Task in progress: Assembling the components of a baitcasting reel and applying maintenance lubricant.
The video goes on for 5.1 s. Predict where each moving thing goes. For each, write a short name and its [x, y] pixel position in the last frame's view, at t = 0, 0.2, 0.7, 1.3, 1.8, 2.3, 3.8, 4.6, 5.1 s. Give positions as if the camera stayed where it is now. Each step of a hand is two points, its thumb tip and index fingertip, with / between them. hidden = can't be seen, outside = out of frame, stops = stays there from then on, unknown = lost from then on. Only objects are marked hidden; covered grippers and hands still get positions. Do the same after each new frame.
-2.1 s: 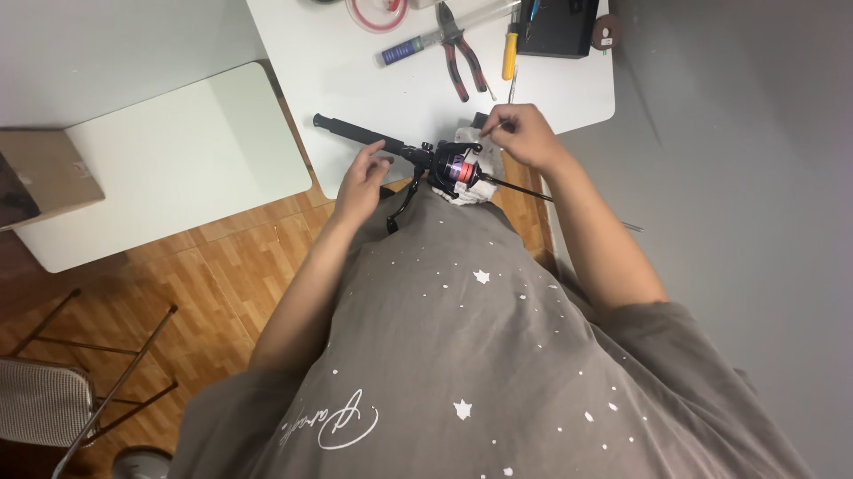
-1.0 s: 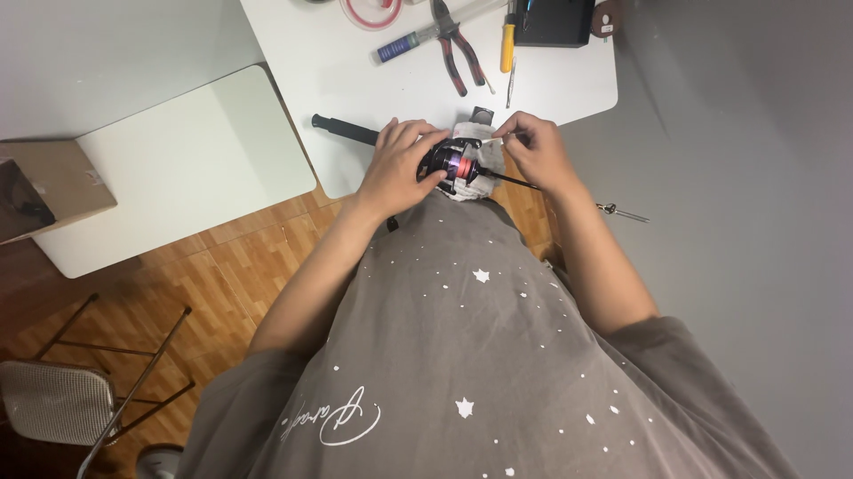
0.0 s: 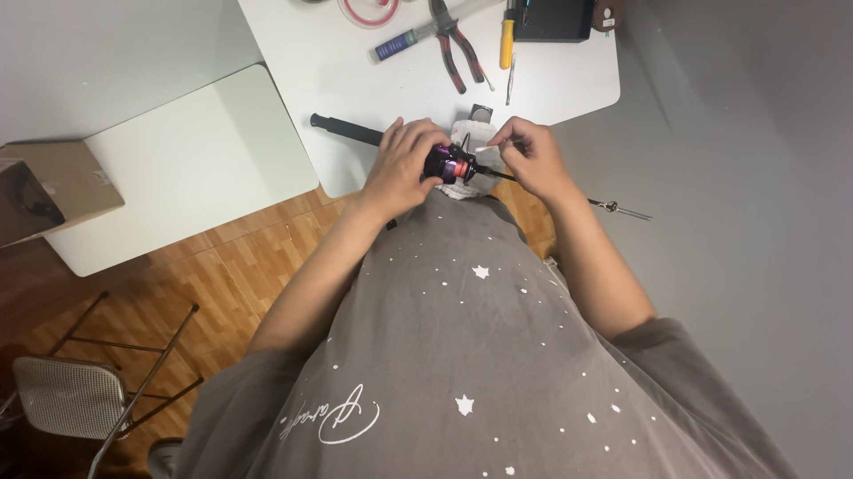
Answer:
cotton swab: [486, 148] [484, 157] [482, 170] hidden hidden hidden [481, 129] [469, 149] [461, 158]
left hand: [441, 184]/[445, 145] [444, 184]/[443, 148] [445, 175]/[441, 158] [439, 177]/[438, 138] [437, 179]/[438, 142] [432, 177]/[439, 137] [435, 181]/[439, 151] [432, 183]/[433, 166] [429, 183]/[430, 168]
right hand: [503, 145]/[495, 146] [506, 154]/[496, 155] [502, 166]/[494, 167] [461, 168]/[458, 157] [456, 175]/[456, 164] [460, 173]/[459, 164] [495, 133]/[489, 127] [479, 154]/[474, 147] [475, 160]/[469, 156]

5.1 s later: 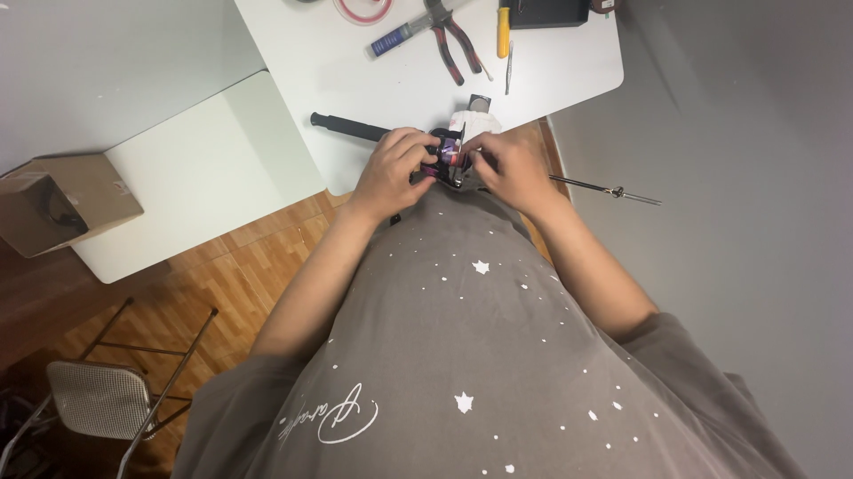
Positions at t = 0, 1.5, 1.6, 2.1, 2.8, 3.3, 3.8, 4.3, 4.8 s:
cotton swab: [460, 153] [462, 144] [460, 150] [460, 147] [463, 142] [465, 138] [465, 132] [470, 128] [473, 133]
left hand: [429, 180]/[429, 164] [429, 178]/[434, 153] [430, 179]/[438, 146] [430, 179]/[436, 150] [433, 180]/[442, 146] [432, 178]/[434, 158] [430, 176]/[433, 156] [431, 177]/[430, 157] [436, 179]/[434, 152]
right hand: [474, 155]/[468, 151] [478, 148]/[470, 141] [477, 152]/[469, 148] [476, 151]/[469, 148] [478, 146]/[473, 142] [477, 142]/[472, 138] [478, 136]/[474, 133] [485, 132]/[481, 127] [488, 136]/[484, 131]

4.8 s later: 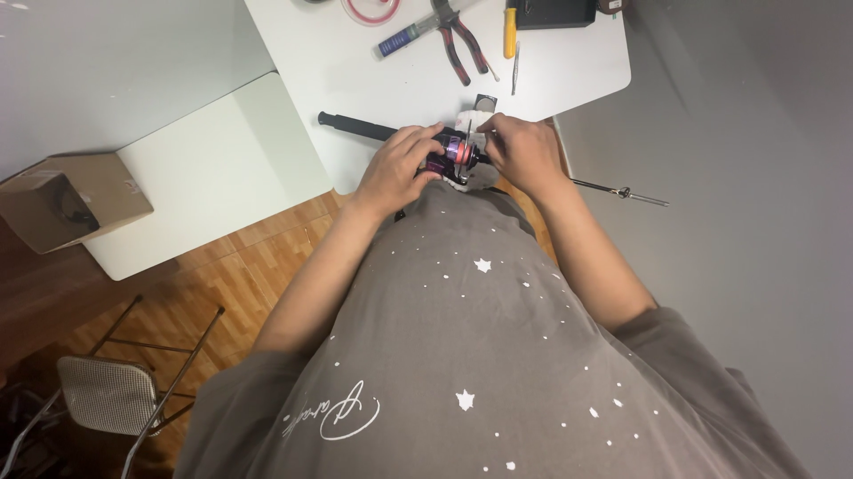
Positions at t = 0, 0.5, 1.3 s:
cotton swab: [475, 132] [474, 121] [474, 169]
right hand: [490, 135]/[485, 130] [489, 127]/[485, 120] [491, 169]/[483, 167]

